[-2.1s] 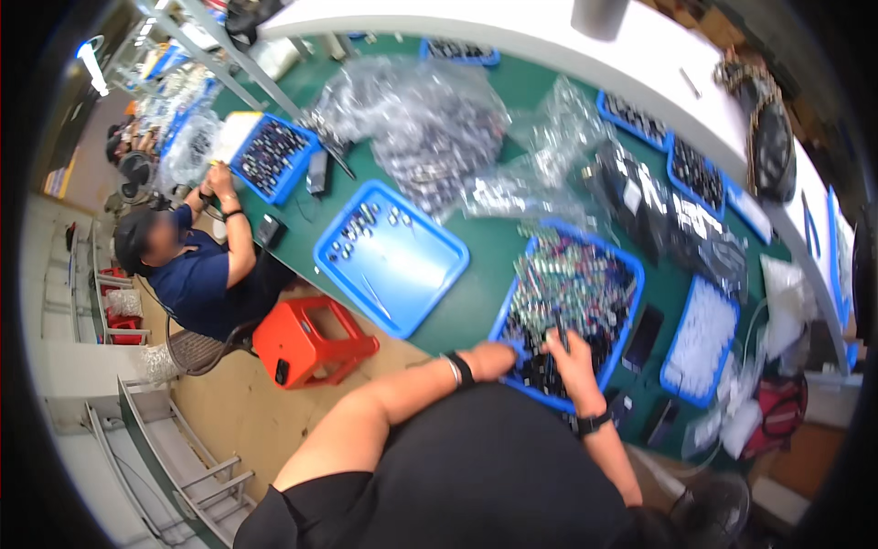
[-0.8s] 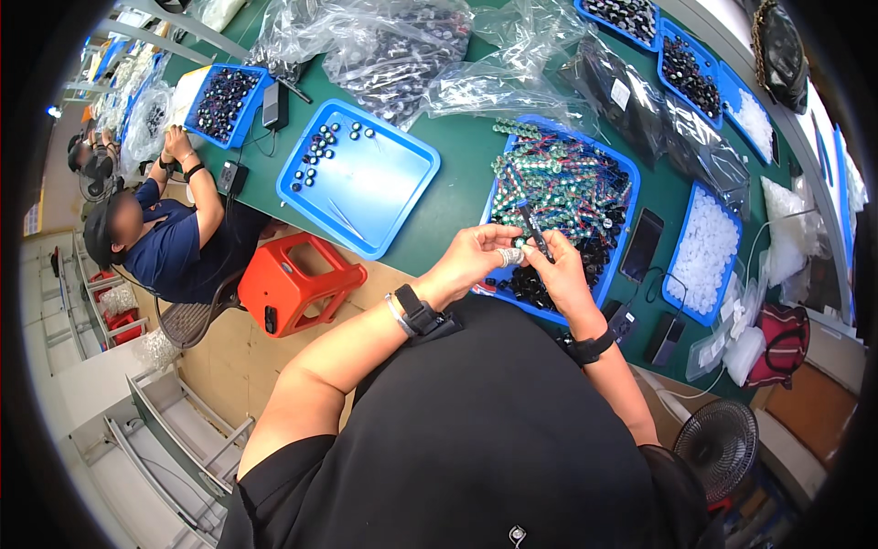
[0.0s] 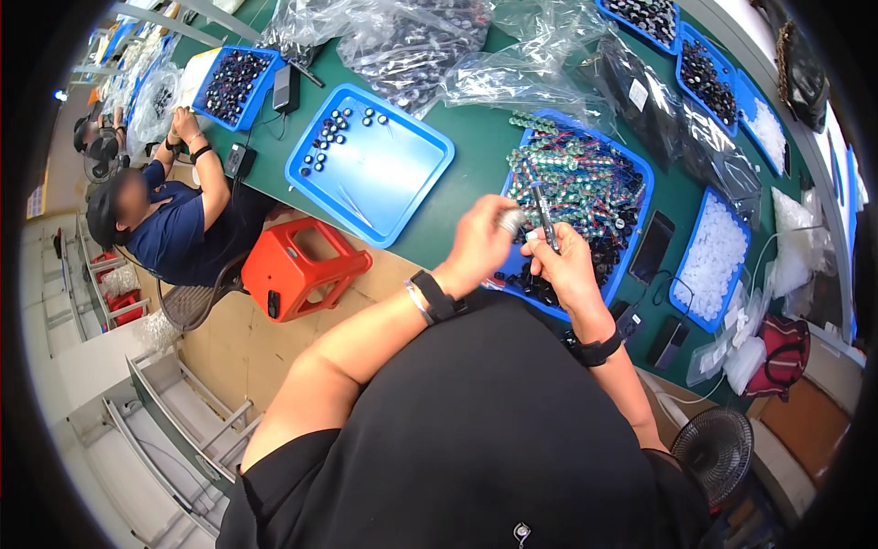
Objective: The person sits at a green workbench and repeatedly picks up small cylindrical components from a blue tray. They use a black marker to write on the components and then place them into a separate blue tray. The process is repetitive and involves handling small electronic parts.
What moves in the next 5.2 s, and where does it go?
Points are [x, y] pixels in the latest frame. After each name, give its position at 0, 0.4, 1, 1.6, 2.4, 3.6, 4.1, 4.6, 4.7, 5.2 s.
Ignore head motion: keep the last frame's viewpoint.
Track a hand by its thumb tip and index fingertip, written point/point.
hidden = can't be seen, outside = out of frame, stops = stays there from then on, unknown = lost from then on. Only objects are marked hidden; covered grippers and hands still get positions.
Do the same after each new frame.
black marker: [546, 224] [582, 221] [579, 230] [560, 230] [548, 234] [656, 221] [536, 211] [462, 219] [482, 210] [472, 218]
small black cylindrical component: hidden hidden hidden [532, 242] [535, 248] hidden hidden hidden [464, 210] [464, 210]
left hand: [511, 219]/[511, 206] [404, 174]/[406, 169] [490, 263]/[492, 258] [526, 250]/[536, 234] [533, 258]/[542, 240] [436, 211]/[439, 207] [464, 221]/[467, 204] [453, 220]/[478, 237] [456, 228]/[472, 243] [439, 233]/[451, 244]
right hand: [534, 240]/[533, 236] [570, 239]/[568, 233] [567, 244]/[566, 239] [554, 251]/[547, 241] [542, 255]/[542, 243] [641, 228]/[644, 236] [544, 226]/[532, 243] [468, 237]/[467, 246] [488, 228]/[489, 230] [484, 231]/[483, 216]

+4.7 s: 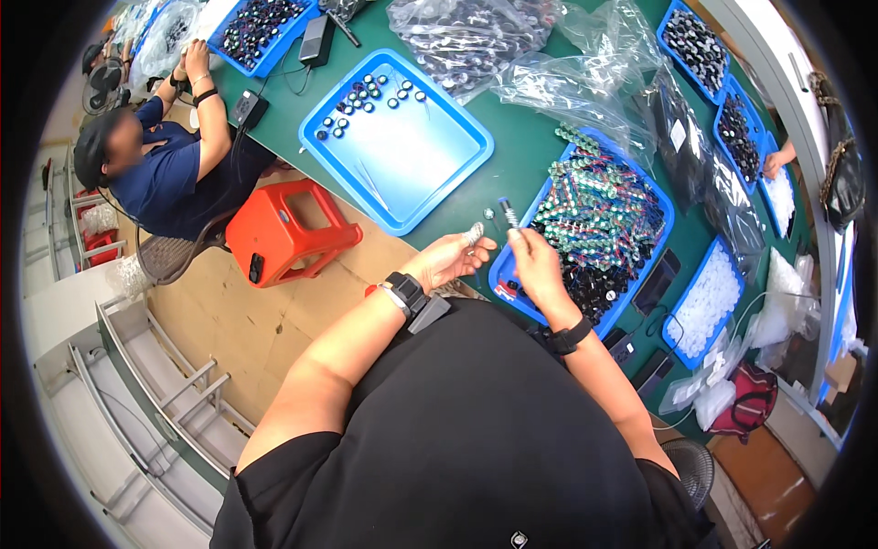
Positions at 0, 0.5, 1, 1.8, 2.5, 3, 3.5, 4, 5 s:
black marker: [510, 215] [496, 221] [503, 218] [515, 215] [619, 232] [543, 238] [599, 252] [586, 251] [583, 249]
left hand: [478, 228]/[491, 247] [456, 229]/[467, 241] [458, 229]/[464, 239] [491, 222]/[492, 194] [416, 137]/[388, 128] [519, 197]/[538, 228] [508, 260]/[515, 241] [512, 256]/[517, 246] [513, 255]/[518, 244]
right hand: [514, 236]/[512, 237] [507, 237]/[507, 220] [487, 248]/[491, 220] [525, 234]/[525, 220] [609, 250]/[611, 243] [535, 247]/[545, 242] [578, 260]/[580, 257] [569, 263]/[567, 257] [568, 265]/[565, 258]

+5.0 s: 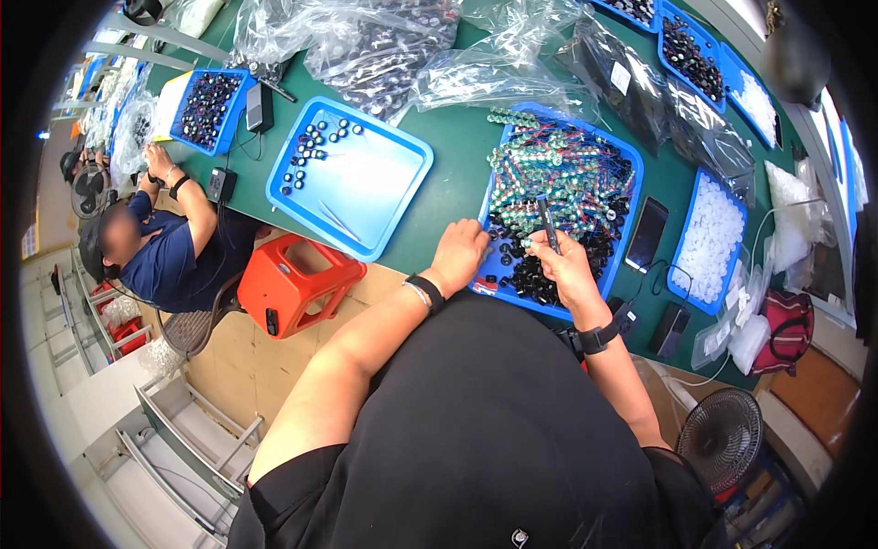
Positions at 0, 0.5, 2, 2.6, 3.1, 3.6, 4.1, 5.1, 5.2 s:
black marker: [547, 225] [546, 226] [536, 226] [547, 221] [525, 242] [493, 233] [484, 230] [551, 232] [551, 232]
small black cylindrical component: hidden [496, 236] [512, 246] hidden hidden hidden hidden hidden hidden
left hand: [487, 250]/[489, 238] [495, 247]/[491, 234] [508, 259]/[519, 235] [471, 226]/[472, 225] [438, 229]/[442, 226] [351, 170]/[324, 166] [453, 249]/[454, 240] [495, 263]/[501, 256] [494, 263]/[500, 256]
right hand: [535, 245]/[532, 239] [532, 245]/[530, 239] [519, 246]/[521, 240] [528, 235]/[532, 224] [514, 248]/[517, 246] [502, 244]/[505, 232] [500, 239]/[508, 239] [535, 250]/[533, 244] [535, 251]/[533, 244]

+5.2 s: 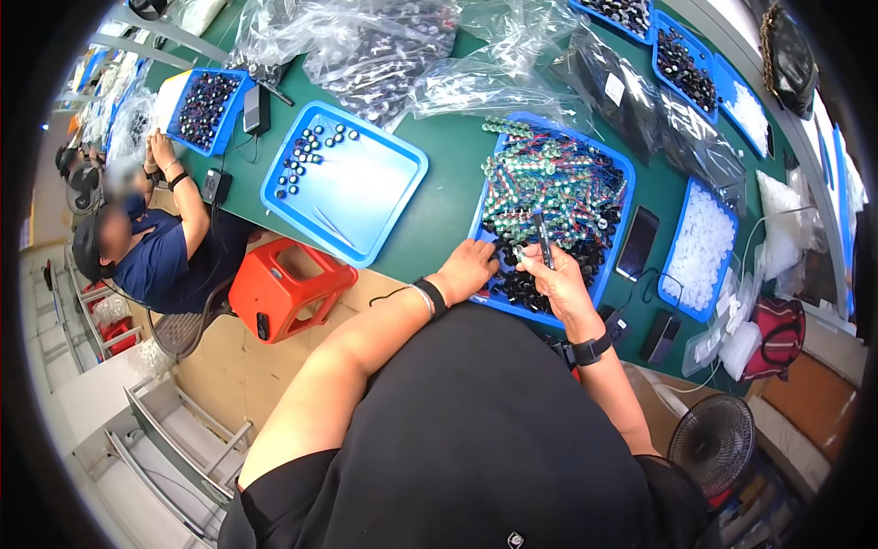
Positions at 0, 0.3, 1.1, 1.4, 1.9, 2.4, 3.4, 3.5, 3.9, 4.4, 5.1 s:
black marker: [543, 240] [544, 238] [543, 237] [540, 234] [541, 231] [531, 230] [519, 237] [518, 237] [505, 239] [462, 240] [453, 243]
small black cylindrical component: hidden hidden [498, 247] [509, 251] [513, 249] [509, 245] [501, 238] [501, 238] hidden hidden [444, 236]
left hand: [486, 270]/[492, 263] [488, 269]/[495, 261] [498, 259]/[502, 241] [508, 263]/[513, 238] [514, 267]/[515, 236] [507, 249]/[509, 238] [491, 243]/[496, 237] [491, 244]/[496, 238] [460, 233]/[462, 229] [433, 240]/[437, 219] [440, 250]/[445, 228]
right hand: [527, 258]/[525, 252] [527, 258]/[528, 253] [530, 258]/[529, 251] [524, 254]/[524, 246] [523, 252]/[524, 246] [514, 253]/[518, 247] [505, 250]/[503, 248] [504, 251]/[503, 249] [495, 249]/[498, 237] [476, 249]/[474, 239] [462, 251]/[465, 243]

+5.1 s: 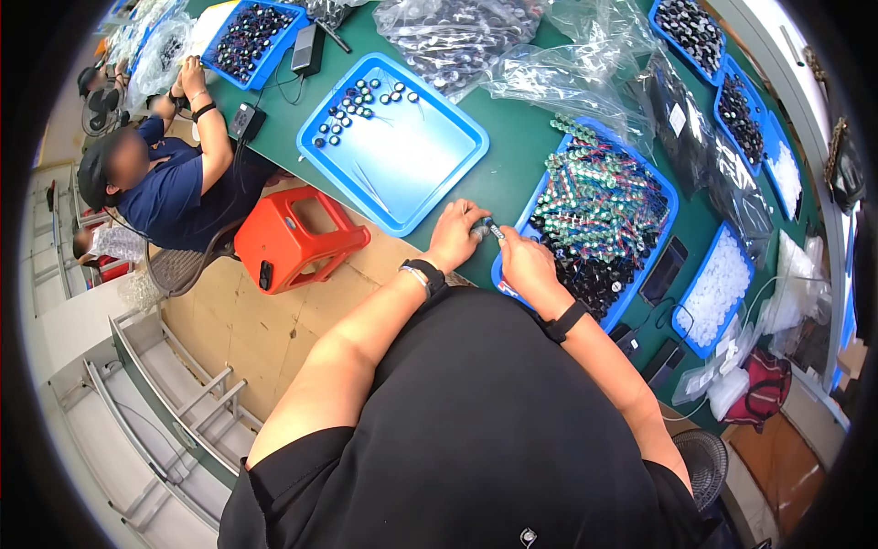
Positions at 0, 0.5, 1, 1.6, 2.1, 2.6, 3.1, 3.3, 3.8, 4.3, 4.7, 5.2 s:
black marker: [495, 231] [498, 228] [501, 226] hidden hidden [547, 210] [526, 216] [527, 221] [528, 237] [551, 241] [564, 238] [677, 274]
small black cylindrical component: [486, 221] [487, 225] [485, 224] [479, 225] [488, 227] [501, 229] [512, 240] [517, 244] [515, 255] [509, 244] [508, 242] hidden
left hand: [478, 234]/[489, 214] [477, 234]/[488, 216] [477, 235]/[484, 217] [481, 233]/[485, 219] [482, 232]/[484, 222] [502, 244]/[505, 224] [518, 261]/[529, 240] [515, 259]/[522, 237] [506, 270]/[519, 246] [511, 262]/[508, 235] [511, 259]/[507, 234] [406, 182]/[386, 156]
right hand: [504, 242]/[507, 233] [498, 243]/[499, 237] [511, 235]/[512, 227] [488, 238]/[488, 242] [477, 236]/[475, 232] [534, 222]/[535, 233] [529, 244]/[526, 251] [532, 242]/[528, 258] [527, 261]/[525, 275] [542, 264]/[540, 270] [552, 261]/[550, 265] [661, 279]/[654, 285]

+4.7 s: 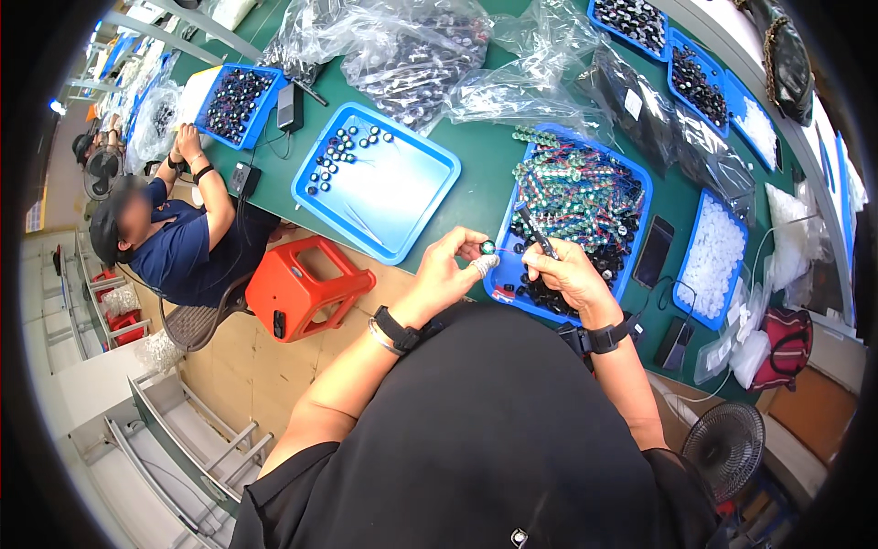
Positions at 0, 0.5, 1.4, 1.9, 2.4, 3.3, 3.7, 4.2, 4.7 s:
black marker: [538, 233] [662, 248] [660, 297] [639, 262] [579, 264] [560, 248] [604, 242] [613, 242] [593, 238]
small black cylindrical component: hidden hidden hidden hidden hidden [507, 239] [528, 246] [551, 249] [559, 250]
left hand: [492, 262]/[485, 240] [391, 213]/[371, 193] [427, 254]/[428, 242] [495, 268]/[497, 256] [500, 290]/[500, 281] [511, 246]/[513, 234] [529, 254]/[534, 238] [547, 260]/[558, 240] [558, 263]/[563, 241]
right hand: [530, 256]/[531, 261] [647, 256]/[643, 264] [647, 302]/[665, 315] [630, 260]/[637, 263] [576, 261]/[582, 257] [563, 258]/[571, 249] [585, 252]/[581, 252] [586, 256]/[582, 248] [569, 252]/[568, 244]

